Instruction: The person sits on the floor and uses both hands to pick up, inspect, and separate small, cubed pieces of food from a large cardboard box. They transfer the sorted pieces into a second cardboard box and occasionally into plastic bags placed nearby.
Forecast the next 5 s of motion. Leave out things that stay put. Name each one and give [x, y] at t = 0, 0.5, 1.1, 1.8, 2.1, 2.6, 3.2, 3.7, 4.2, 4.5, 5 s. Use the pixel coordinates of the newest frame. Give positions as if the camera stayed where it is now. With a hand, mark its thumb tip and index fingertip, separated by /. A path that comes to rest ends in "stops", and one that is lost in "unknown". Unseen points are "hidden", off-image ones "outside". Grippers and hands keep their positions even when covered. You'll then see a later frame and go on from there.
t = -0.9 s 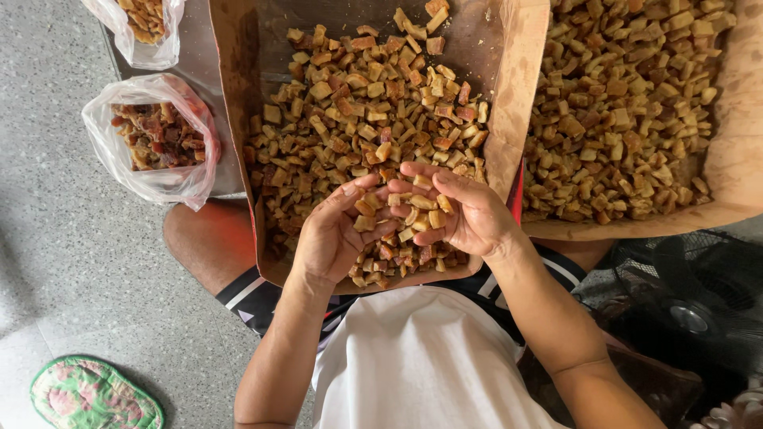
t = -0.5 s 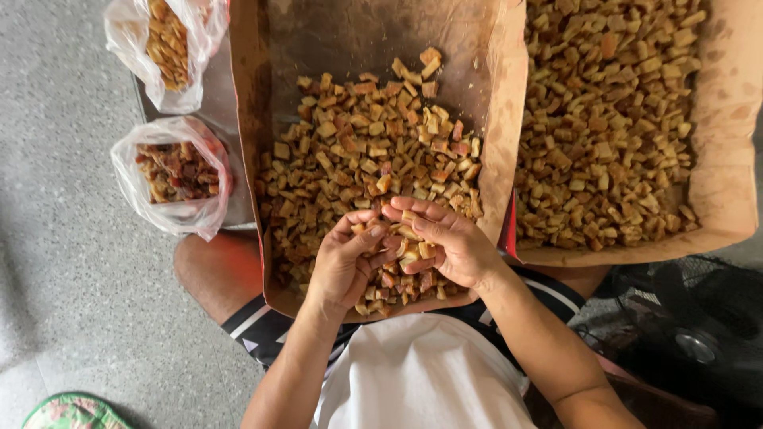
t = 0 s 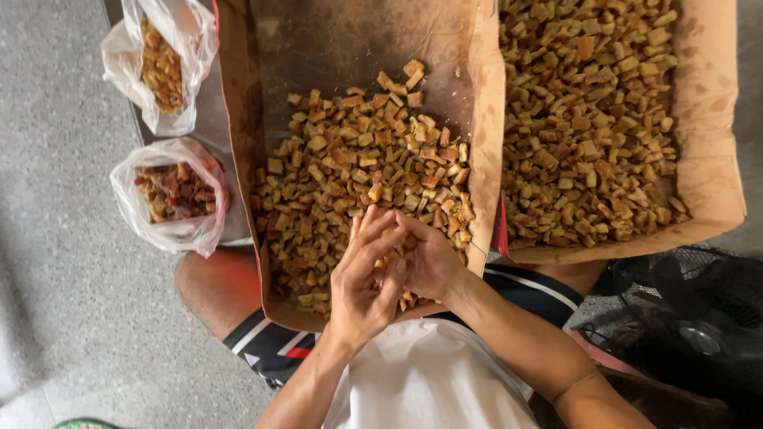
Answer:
handful of golden food cubes: hidden hidden hidden hidden [370, 225] [367, 230] [355, 254] [331, 256] [324, 251] [349, 253] [342, 239]
small bunch of golden food cubes: hidden hidden hidden hidden hidden hidden hidden hidden [378, 202] [381, 223] [383, 228]
left hand: [393, 260]/[396, 229] [313, 229]/[311, 210] [331, 223]/[312, 205] [338, 176]/[324, 157] [366, 231]/[364, 218] [328, 229]/[351, 211] [333, 231]/[359, 215] [315, 226]/[333, 229] [303, 227]/[322, 222] [330, 229]/[358, 216] [334, 235]/[344, 214]
right hand: [407, 212]/[385, 220] [562, 143]/[570, 122] [311, 158]/[306, 113] [372, 231]/[375, 166] [384, 230]/[357, 200] [400, 232]/[369, 202] [373, 260]/[351, 231] [345, 220]/[351, 195] [378, 217]/[372, 205] [408, 204]/[371, 199] [399, 204]/[370, 212]

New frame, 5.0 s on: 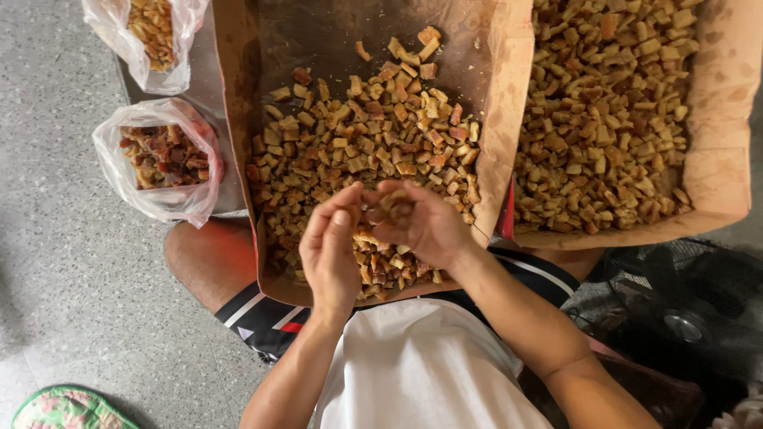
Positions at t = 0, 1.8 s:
paper-lined cardboard box of food cubes: [372, 143] [352, 126]
left hand: [344, 213]/[355, 192] [286, 108]/[270, 82]
right hand: [412, 183]/[381, 191] [463, 41]/outside

